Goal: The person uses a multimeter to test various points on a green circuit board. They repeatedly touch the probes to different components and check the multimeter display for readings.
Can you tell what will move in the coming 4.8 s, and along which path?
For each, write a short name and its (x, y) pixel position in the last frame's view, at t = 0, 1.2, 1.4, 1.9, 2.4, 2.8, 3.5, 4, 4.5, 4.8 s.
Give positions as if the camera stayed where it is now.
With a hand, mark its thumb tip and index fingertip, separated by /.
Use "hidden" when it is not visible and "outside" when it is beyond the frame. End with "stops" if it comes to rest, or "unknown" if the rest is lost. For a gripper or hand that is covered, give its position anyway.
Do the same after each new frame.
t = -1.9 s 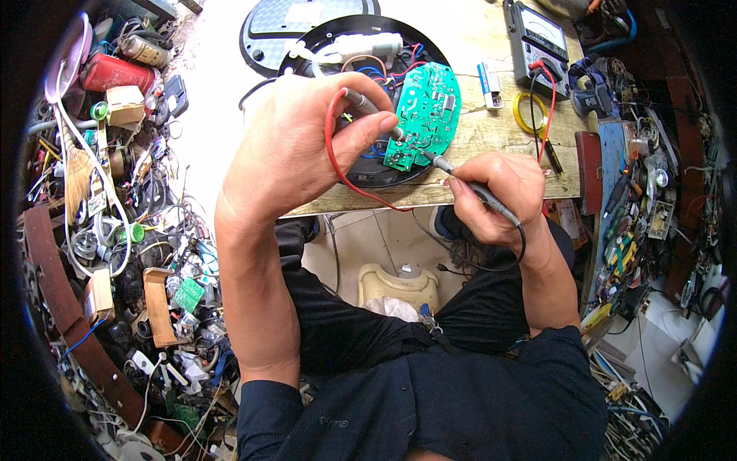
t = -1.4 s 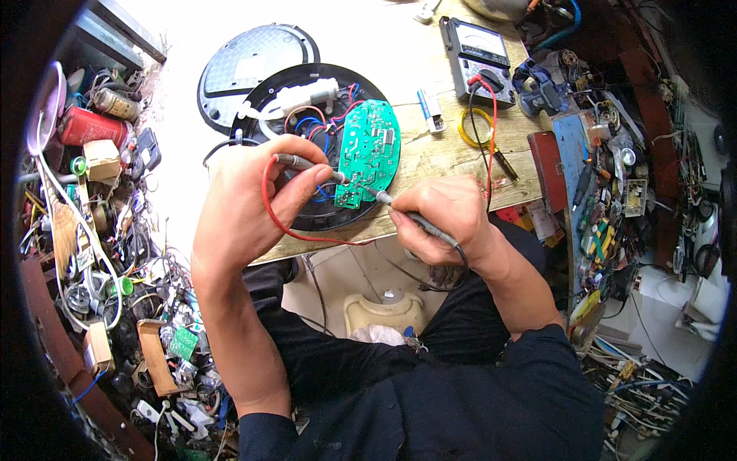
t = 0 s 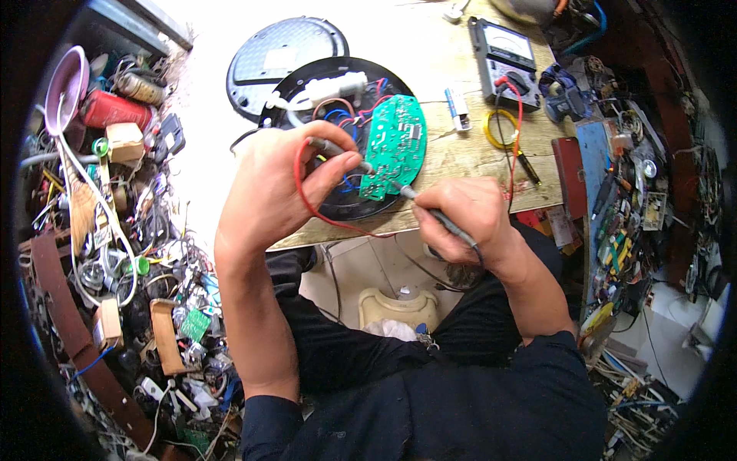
grey multimeter probe with black lead: (436, 214) (437, 214) (436, 212) (436, 213) (436, 213) (437, 212) (439, 212) (438, 213) (438, 213) (451, 198)
right hand: (422, 210)/(423, 205) (425, 210)/(423, 205) (425, 209)/(424, 204) (424, 210)/(424, 205) (424, 210)/(425, 204) (424, 211)/(424, 204) (426, 209)/(426, 204) (424, 210)/(425, 205) (425, 210)/(425, 203) (433, 196)/(438, 188)

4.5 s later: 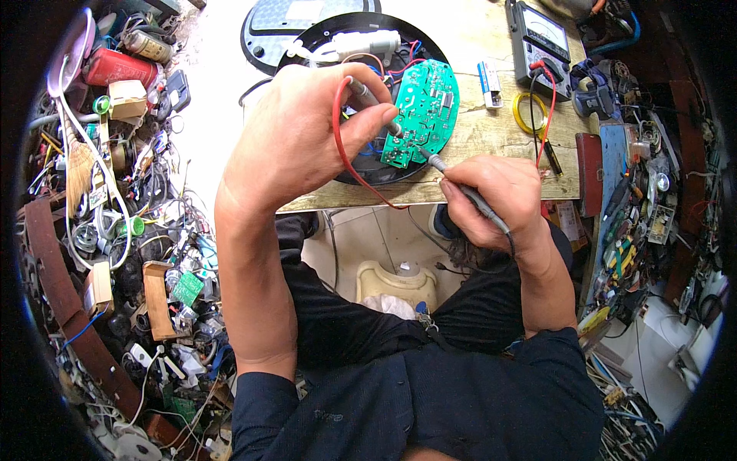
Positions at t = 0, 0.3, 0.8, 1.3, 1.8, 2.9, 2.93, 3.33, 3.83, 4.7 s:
grey multimeter probe with black lead: (465, 189) (481, 175) (474, 173) (474, 173) (472, 176) (471, 175) (471, 175) (466, 175) (465, 173) (475, 174)
right hand: (451, 184)/(453, 177) (461, 170)/(469, 162) (455, 168)/(461, 160) (455, 168)/(460, 159) (452, 172)/(456, 161) (452, 170)/(455, 160) (452, 170)/(455, 160) (448, 173)/(453, 164) (447, 172)/(453, 162) (457, 167)/(463, 159)

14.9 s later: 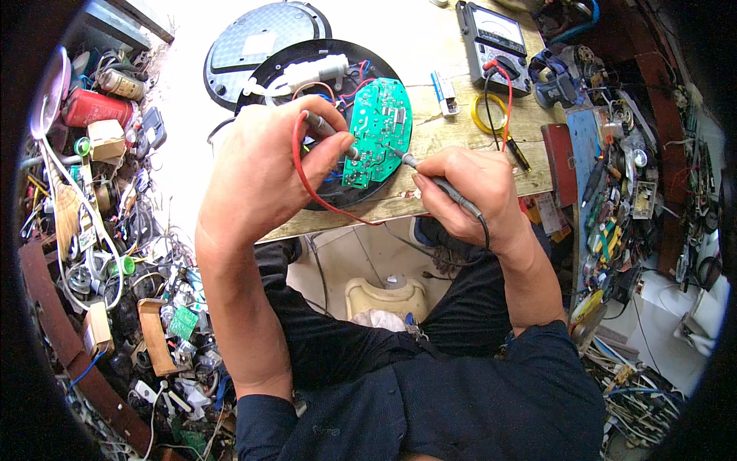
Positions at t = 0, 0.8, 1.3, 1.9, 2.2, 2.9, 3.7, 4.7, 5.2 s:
left hand: (346, 138)/(333, 131) (346, 137)/(333, 131) (345, 137)/(333, 132) (343, 145)/(330, 137) (337, 153)/(331, 142) (339, 151)/(332, 141) (342, 144)/(335, 137) stops
right hand: (423, 180)/(426, 173) (424, 174)/(430, 170) (426, 174)/(429, 167) (423, 178)/(428, 170) (422, 174)/(425, 167) (420, 173)/(422, 163) stops

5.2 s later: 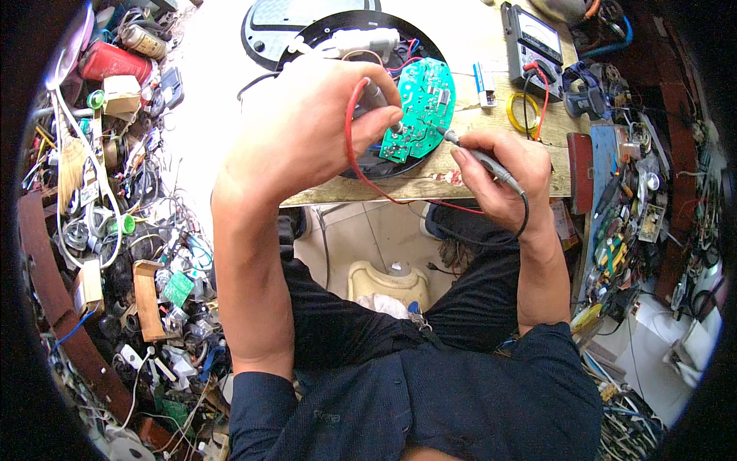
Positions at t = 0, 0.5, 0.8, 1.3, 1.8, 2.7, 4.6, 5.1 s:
grey multimeter probe with black lead: (483, 158) (482, 158) (482, 159) (481, 160) (478, 160) (472, 161) stops

